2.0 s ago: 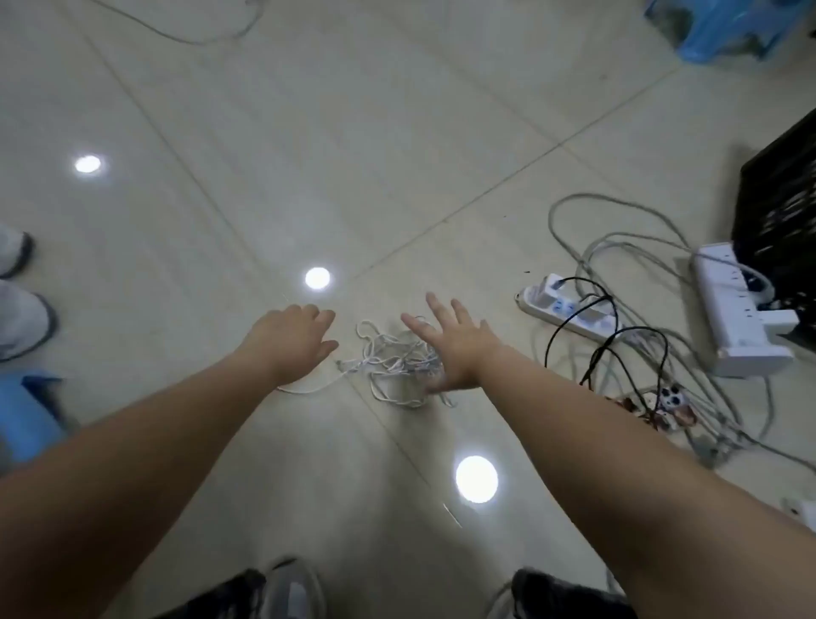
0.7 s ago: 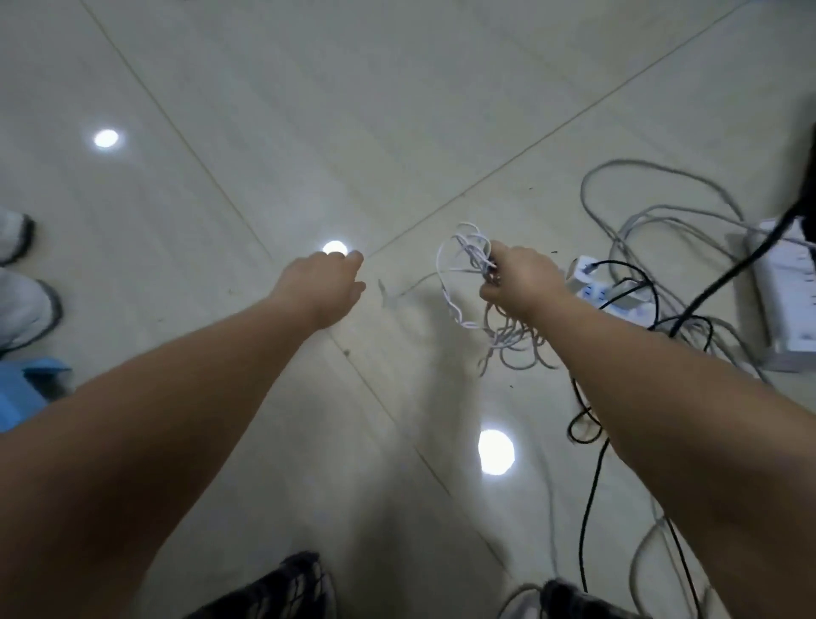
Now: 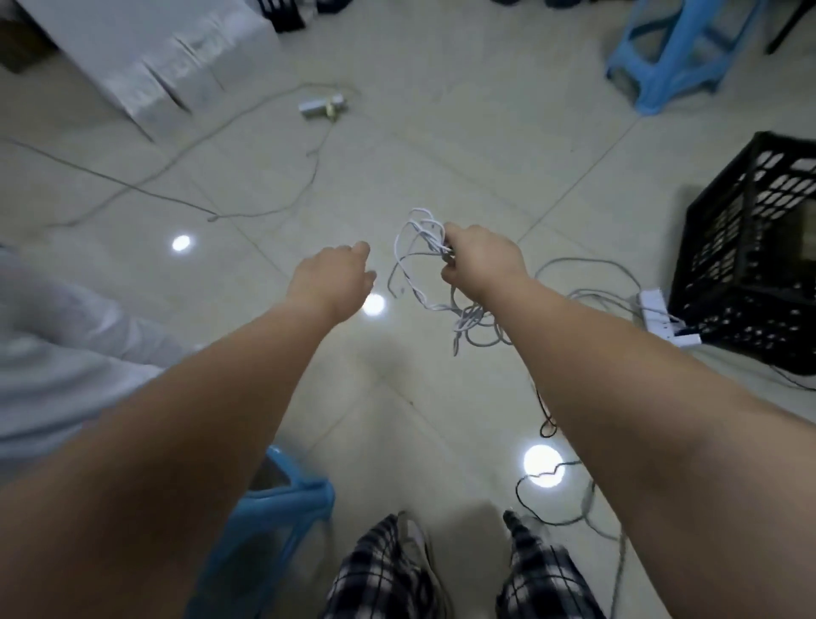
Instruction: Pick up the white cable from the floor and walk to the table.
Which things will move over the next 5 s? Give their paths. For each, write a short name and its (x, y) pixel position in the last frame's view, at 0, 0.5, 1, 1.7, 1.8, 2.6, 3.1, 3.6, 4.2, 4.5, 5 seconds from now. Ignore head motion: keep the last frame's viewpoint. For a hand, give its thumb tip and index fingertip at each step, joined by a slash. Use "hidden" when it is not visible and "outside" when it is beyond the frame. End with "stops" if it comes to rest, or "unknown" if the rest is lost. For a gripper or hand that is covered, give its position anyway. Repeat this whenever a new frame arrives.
white USB cable: (449, 278) hidden hidden outside outside outside outside outside outside outside outside
left hand: (371, 263)/(359, 246) (306, 71)/(282, 42) outside outside outside outside outside outside outside outside outside
right hand: (449, 263)/(448, 244) (510, 69)/(497, 30) outside outside outside outside outside outside outside outside outside

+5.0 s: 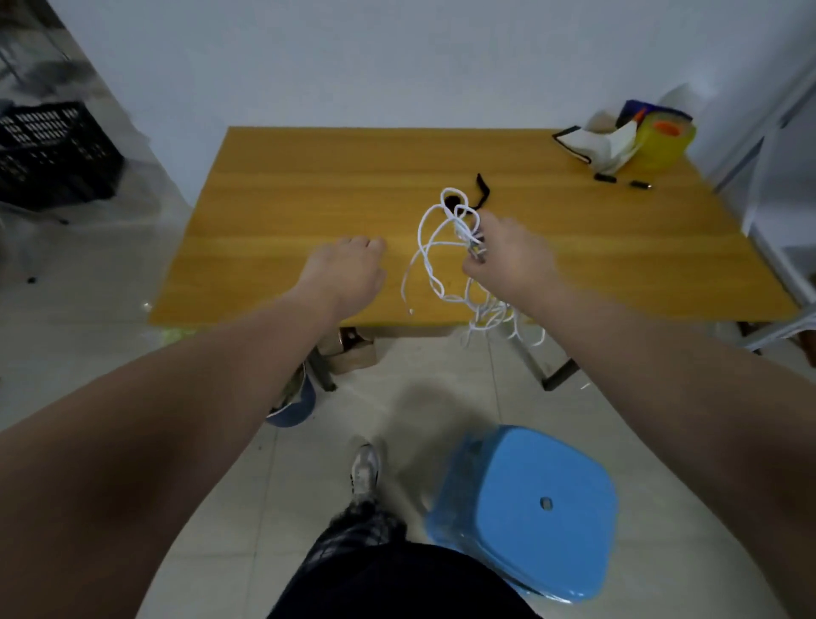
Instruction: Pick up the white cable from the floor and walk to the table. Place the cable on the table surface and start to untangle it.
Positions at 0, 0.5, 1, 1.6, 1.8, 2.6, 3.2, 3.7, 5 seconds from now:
white USB cable: (464, 264) (461, 176) (485, 128) (496, 155) (514, 151) (560, 142) (547, 173) (547, 211) (533, 208)
left hand: (382, 262)/(377, 242) (385, 169)/(385, 152) (434, 122)/(433, 103) (459, 156)/(452, 143) (459, 160)/(452, 144) (560, 148)/(541, 144) (463, 150)/(472, 166) (494, 188)/(464, 175) (489, 167)/(495, 176)
right hand: (470, 253)/(474, 235) (458, 160)/(466, 151) (483, 114)/(486, 102) (491, 145)/(488, 129) (510, 141)/(511, 123) (558, 126)/(569, 117) (605, 133)/(613, 152) (568, 186)/(566, 191) (567, 220)/(561, 194)

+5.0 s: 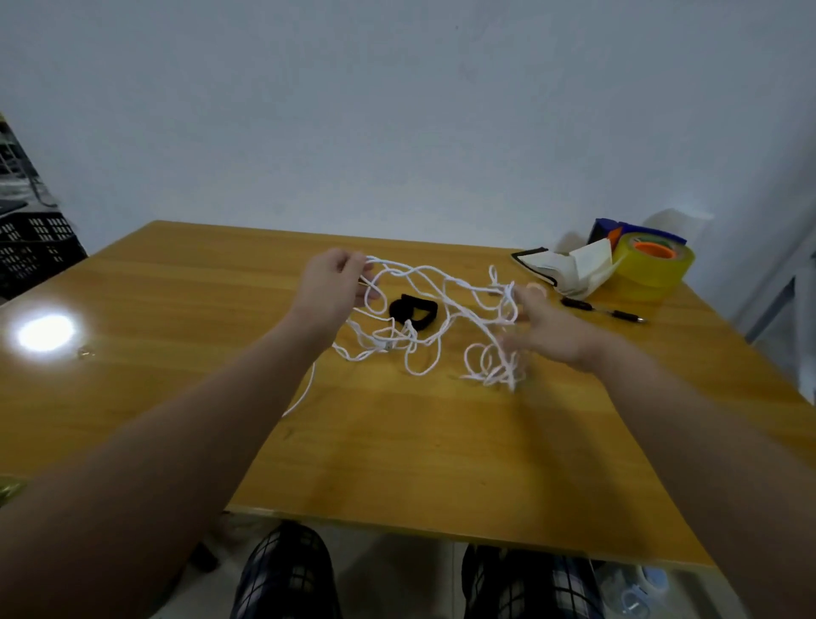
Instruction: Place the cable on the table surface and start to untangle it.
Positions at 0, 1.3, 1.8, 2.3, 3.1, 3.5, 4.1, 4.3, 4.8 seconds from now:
white USB cable: (436, 322) (471, 347) (476, 354) (463, 357) (440, 331) (451, 342) (441, 323) (451, 319) (456, 291)
left hand: (359, 255)/(370, 268) (423, 231)/(435, 256) (430, 267)/(419, 283) (391, 251)/(397, 279) (309, 277)/(329, 295) (414, 220)/(418, 219) (352, 205)/(379, 216) (422, 242)/(439, 221) (401, 208)/(399, 246)
right hand: (493, 347)/(485, 307) (453, 255)/(453, 263) (453, 275)/(452, 255) (440, 286)/(441, 284) (540, 230)/(530, 234) (465, 208)/(456, 211) (458, 307)/(454, 296) (448, 265)/(453, 287) (473, 230)/(460, 267)

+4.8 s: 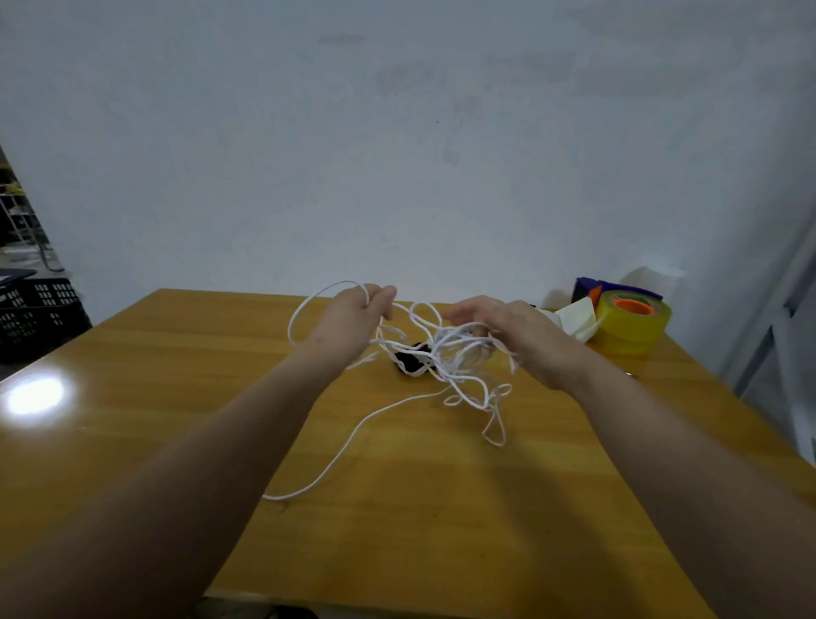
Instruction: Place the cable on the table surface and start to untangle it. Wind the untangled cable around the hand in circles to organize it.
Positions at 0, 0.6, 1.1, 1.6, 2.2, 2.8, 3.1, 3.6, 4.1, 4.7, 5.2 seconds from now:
white USB cable: (444, 360) (484, 360) (463, 378) (449, 394) (448, 390) (409, 401) (446, 386) (451, 383) (452, 379) (468, 375) (469, 401)
left hand: (391, 284)/(390, 319) (247, 248)/(284, 242) (390, 280)/(409, 317) (406, 308)/(381, 328) (367, 291)/(348, 315) (374, 286)/(389, 299) (398, 317)/(400, 333) (387, 279)/(367, 319) (387, 283)/(371, 320) (333, 268)/(328, 288) (333, 276)/(338, 284)
right hand: (456, 307)/(447, 336) (488, 386)/(515, 369) (422, 304)/(410, 308) (399, 313)/(377, 318) (400, 294)/(406, 323) (400, 386)/(376, 391) (388, 349)/(400, 330) (402, 306)/(404, 335) (400, 292)/(402, 323) (454, 281)/(454, 298) (413, 346)/(390, 334)

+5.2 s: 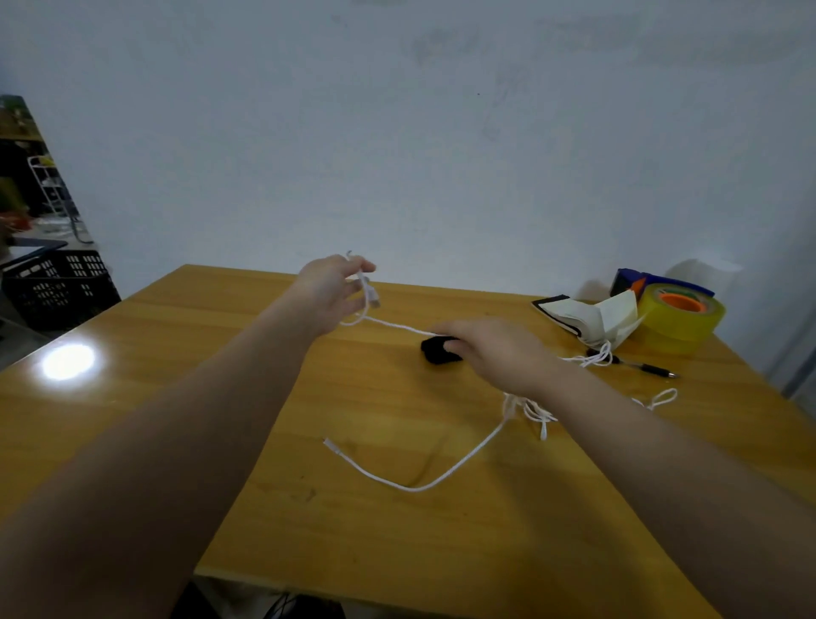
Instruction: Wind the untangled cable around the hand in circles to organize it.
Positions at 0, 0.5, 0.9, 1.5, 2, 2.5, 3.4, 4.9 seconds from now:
white USB cable: (507, 398) (507, 386) (505, 386) (492, 388) (486, 384) (483, 380) (470, 379) (480, 399)
left hand: (366, 259)/(373, 267) (409, 273)/(422, 286) (447, 296)/(441, 321) (453, 300)/(453, 328) (418, 290)/(428, 313) (432, 290)/(405, 324) (421, 292)/(406, 324) (444, 287)/(458, 305)
right hand: (449, 337)/(424, 322) (443, 315)/(437, 315) (443, 303)/(454, 284) (458, 279)/(459, 315) (443, 312)/(433, 311) (453, 294)/(465, 325) (453, 301)/(446, 318) (451, 343)/(431, 351)

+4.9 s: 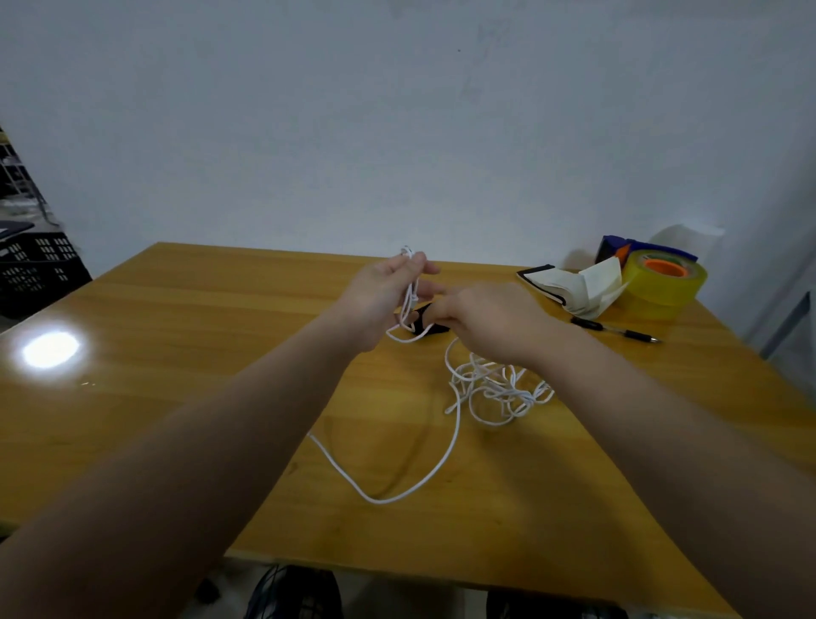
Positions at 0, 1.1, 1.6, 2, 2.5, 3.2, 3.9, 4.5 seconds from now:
white USB cable: (462, 368) (458, 368) (471, 391) (468, 368) (470, 360) (458, 374) (457, 386) (483, 385)
left hand: (422, 254)/(438, 272) (328, 273)/(325, 308) (424, 269)/(405, 311) (419, 277)/(406, 309) (425, 265)/(421, 294) (362, 243)/(384, 276) (416, 263)/(423, 287) (466, 302)/(459, 327)
right hand: (430, 311)/(411, 321) (495, 316)/(507, 335) (411, 353)/(415, 331) (484, 290)/(477, 317) (468, 285)/(458, 309) (461, 328)/(444, 326) (443, 349)/(436, 346) (473, 300)/(467, 270)

